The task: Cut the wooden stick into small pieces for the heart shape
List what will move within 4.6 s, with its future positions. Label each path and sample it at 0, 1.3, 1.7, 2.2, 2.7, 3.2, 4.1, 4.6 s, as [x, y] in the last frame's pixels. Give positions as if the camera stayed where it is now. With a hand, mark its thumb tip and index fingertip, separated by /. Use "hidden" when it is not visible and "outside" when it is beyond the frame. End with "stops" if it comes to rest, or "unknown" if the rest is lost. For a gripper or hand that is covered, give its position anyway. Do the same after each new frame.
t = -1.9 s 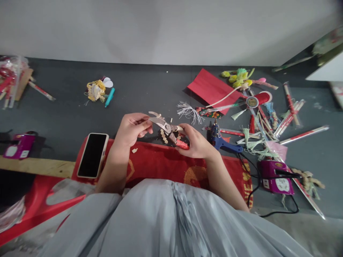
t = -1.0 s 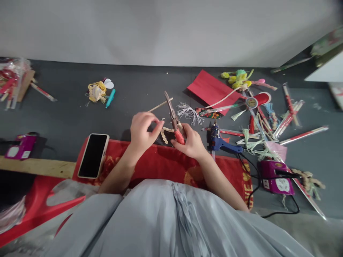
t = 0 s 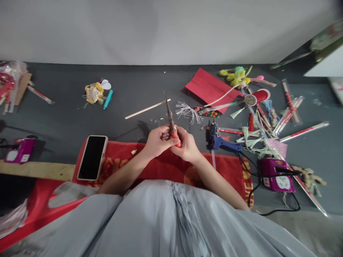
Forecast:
red-handled pruning shears: [172, 124] [167, 128] [167, 130] [168, 130] [168, 131] [169, 130] [177, 121] [172, 122]
thin wooden stick: [148, 109] [150, 116] [148, 119] [148, 121] [148, 121] [147, 120] [154, 101] [148, 109]
left hand: [183, 144]/[178, 131] [149, 118]/[152, 116] [147, 120]/[153, 123] [148, 123]/[153, 126] [151, 121]/[155, 127] [152, 118]/[154, 122] [177, 137]/[173, 128] [184, 149]/[180, 126]
right hand: [169, 146]/[170, 134] [176, 144]/[175, 128] [177, 146]/[174, 128] [179, 146]/[174, 128] [173, 149]/[172, 127] [177, 148]/[172, 129] [171, 141]/[173, 128] [168, 147]/[170, 134]

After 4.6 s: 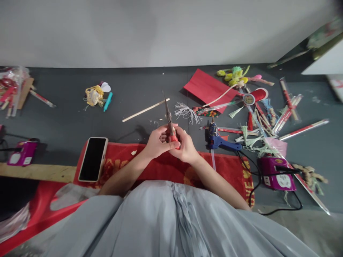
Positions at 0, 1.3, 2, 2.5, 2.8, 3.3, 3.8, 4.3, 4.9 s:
red-handled pruning shears: [170, 123] [162, 131] [167, 134] [166, 136] [166, 135] [166, 133] [168, 126] stops
thin wooden stick: [146, 110] [143, 119] [143, 125] [144, 125] [144, 125] [144, 124] [147, 118] [146, 108] [145, 111]
left hand: [183, 149]/[179, 127] [142, 122]/[146, 120] [147, 123]/[149, 127] [152, 128]/[153, 126] [153, 129]/[152, 128] [154, 126]/[154, 126] [143, 114]/[144, 114] [181, 143]/[178, 127] [182, 147]/[177, 128]
right hand: [167, 147]/[169, 135] [171, 148]/[169, 131] [178, 148]/[172, 130] [176, 150]/[172, 132] [176, 150]/[171, 134] [177, 149]/[173, 135] [174, 144]/[175, 133] [167, 146]/[169, 133] [167, 146]/[169, 135]

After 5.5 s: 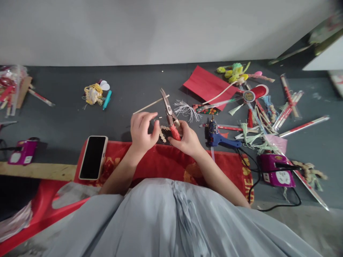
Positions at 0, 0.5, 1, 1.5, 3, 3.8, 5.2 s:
red-handled pruning shears: [170, 116] [162, 126] [167, 129] [168, 129] [171, 122] [165, 125] [167, 128]
thin wooden stick: [150, 106] [146, 115] [145, 120] [145, 120] [148, 110] [142, 114] [147, 112]
left hand: [158, 122]/[157, 115] [144, 116]/[148, 117] [148, 118]/[151, 126] [151, 120]/[152, 124] [171, 128]/[168, 124] [177, 136]/[174, 127] [146, 114]/[147, 115]
right hand: [169, 138]/[174, 127] [171, 146]/[170, 129] [179, 145]/[172, 127] [179, 146]/[173, 129] [168, 140]/[172, 132] [166, 145]/[165, 130] [166, 147]/[168, 138]

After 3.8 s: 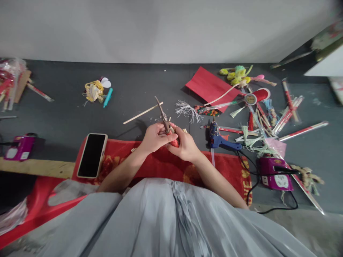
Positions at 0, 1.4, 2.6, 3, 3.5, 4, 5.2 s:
red-handled pruning shears: [167, 125] [168, 128] [171, 121] [174, 117] [179, 117] [185, 117] [206, 104]
thin wooden stick: [144, 113] [149, 111] [149, 111] [146, 115] [148, 114] [148, 115] [137, 115]
left hand: [179, 137]/[175, 128] [148, 113]/[148, 114] [148, 112]/[151, 115] [145, 116]/[146, 121] [148, 116]/[149, 118] [152, 117]/[153, 120] [142, 122]/[139, 123]
right hand: [166, 145]/[166, 130] [167, 148]/[169, 138] [171, 140]/[171, 136] [173, 133]/[174, 133] [179, 131]/[184, 129] [184, 121]/[182, 125] [204, 113]/[197, 114]

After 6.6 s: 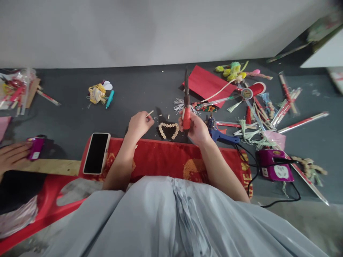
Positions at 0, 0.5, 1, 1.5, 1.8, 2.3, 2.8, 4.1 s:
red-handled pruning shears: [186, 106] [174, 111] [172, 110] [174, 117] [173, 121] [168, 130] [170, 131] [167, 133]
thin wooden stick: [149, 114] [166, 117] [165, 114] [166, 118] [155, 109] [145, 107] [138, 111] [150, 110]
left hand: [150, 120]/[150, 121] [173, 120]/[170, 124] [176, 119]/[167, 125] [177, 122]/[171, 126] [159, 110]/[162, 117] [145, 109]/[150, 111] [140, 103]/[146, 108] [147, 114]/[152, 118]
right hand: [187, 112]/[181, 114] [178, 120]/[175, 120] unknown

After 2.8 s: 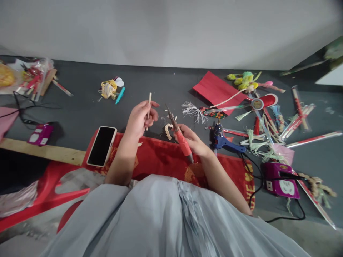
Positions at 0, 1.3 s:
thin wooden stick: [149, 109] [160, 109]
left hand: [152, 101]/[156, 107] [157, 113]/[161, 117]

